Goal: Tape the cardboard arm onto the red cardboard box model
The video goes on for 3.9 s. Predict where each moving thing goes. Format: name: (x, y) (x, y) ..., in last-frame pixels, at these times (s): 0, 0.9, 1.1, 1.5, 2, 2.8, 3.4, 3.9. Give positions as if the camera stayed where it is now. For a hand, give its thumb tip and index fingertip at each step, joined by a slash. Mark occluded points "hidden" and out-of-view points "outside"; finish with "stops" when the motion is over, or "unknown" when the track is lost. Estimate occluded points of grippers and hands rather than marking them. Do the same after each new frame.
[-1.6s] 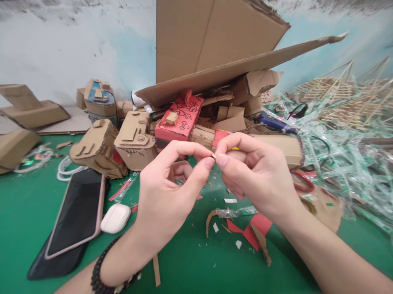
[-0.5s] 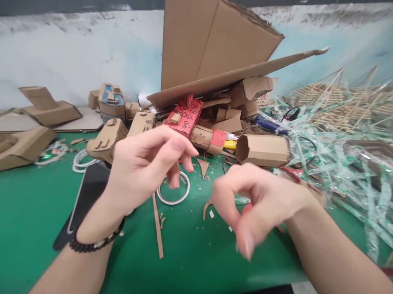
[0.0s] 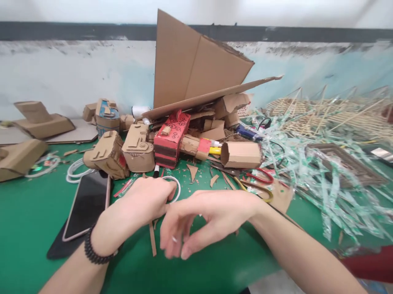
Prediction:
white tape roll: (168, 189) (169, 177) (176, 165) (173, 165) (168, 138) stops
scissors with red and yellow handles: (241, 177) (241, 177) (241, 179) (241, 182) hidden (179, 142) (184, 142) (187, 143)
left hand: (169, 202)/(166, 202) (182, 172)/(174, 181) (182, 168)/(192, 163) (163, 166)/(193, 150) (178, 156)/(185, 145) (167, 151)/(173, 147) (173, 156)/(179, 153) (174, 155)/(181, 156)
right hand: (180, 281)/(174, 266) (256, 182)/(246, 174) unknown

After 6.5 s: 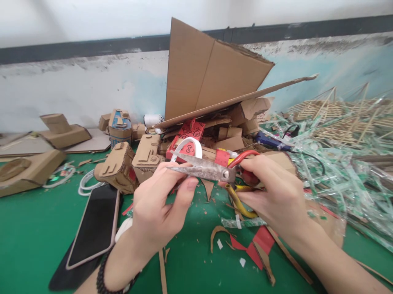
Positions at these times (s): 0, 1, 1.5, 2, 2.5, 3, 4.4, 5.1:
white tape roll: (187, 155) (187, 223) (173, 221) stops
scissors with red and yellow handles: (225, 174) (239, 167) (235, 172) (228, 176) (228, 173) (273, 157) (292, 212) (292, 212)
left hand: (190, 177)/(195, 185) (193, 216)/(179, 231) (183, 183)/(175, 164) (206, 181)/(197, 174) (197, 171)/(193, 171) (179, 154)/(171, 157) (218, 233)/(196, 208) (218, 218)/(198, 205)
right hand: (228, 178)/(234, 170) (253, 162)/(255, 164) (249, 165)/(252, 170) (244, 168)/(245, 174) (244, 167)/(245, 171) (267, 170)/(277, 167) (212, 224)/(197, 218) (214, 211)/(220, 212)

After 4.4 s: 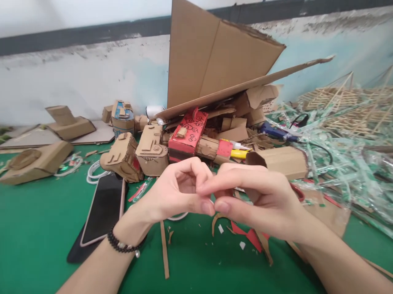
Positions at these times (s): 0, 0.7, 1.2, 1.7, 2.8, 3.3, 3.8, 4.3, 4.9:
tiny cardboard piece: hidden (214, 191) (227, 156) (224, 156) (220, 163) hidden hidden hidden hidden
left hand: (218, 214)/(197, 192) (218, 201)/(198, 190) (215, 171)/(229, 159) (210, 171)/(225, 157) (218, 168)/(220, 165) (221, 181)/(230, 175) (223, 178)/(222, 169) (221, 175)/(219, 161) (218, 169)/(214, 156)
right hand: (212, 206)/(197, 200) (214, 195)/(220, 195) (231, 158)/(223, 162) (230, 160)/(222, 161) (216, 169)/(227, 163) (214, 186)/(228, 162) (215, 186)/(228, 161) (235, 165)/(237, 167) (224, 165)/(220, 168)

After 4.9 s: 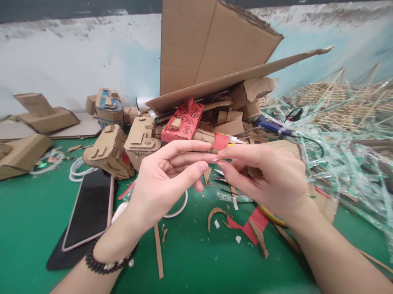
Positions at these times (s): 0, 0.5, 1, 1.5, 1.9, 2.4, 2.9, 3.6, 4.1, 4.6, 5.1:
left hand: (216, 164)/(211, 150) (212, 164)/(208, 148) (215, 165)/(207, 149) (227, 177)/(217, 163) (223, 170)/(215, 164) (218, 169)/(214, 163) (214, 166)/(214, 164) (213, 163)/(212, 161) (208, 153)/(206, 159) (190, 143)/(195, 158) (194, 143)/(193, 157)
right hand: (221, 159)/(218, 163) (220, 162)/(217, 165) (224, 160)/(214, 165) (224, 165)/(211, 166) (225, 164)/(212, 170) (223, 166)/(215, 169) (222, 166)/(213, 165) (220, 162)/(216, 161) (221, 159)/(213, 160) (204, 196)/(206, 197) (203, 193)/(203, 198)

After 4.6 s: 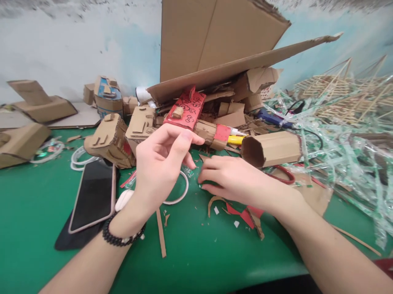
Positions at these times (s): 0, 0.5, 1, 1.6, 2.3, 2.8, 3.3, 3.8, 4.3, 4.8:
tiny cardboard piece: hidden hidden (201, 150) (208, 146) (215, 149) (215, 148) (215, 148) (215, 148) (218, 150) (218, 150)
left hand: (193, 129)/(197, 144) (197, 128)/(195, 144) (198, 134)/(197, 140) (213, 150)/(210, 144) (219, 156)/(212, 151) (219, 151)/(211, 148) (223, 152)/(210, 149) (229, 153)/(210, 149) stops
right hand: (204, 184)/(206, 185) (203, 182)/(203, 187) (202, 160)/(206, 161) (208, 150)/(209, 150) (213, 148)/(216, 156) (217, 143)/(215, 153) (215, 149)/(213, 154) (215, 151)/(213, 155) stops

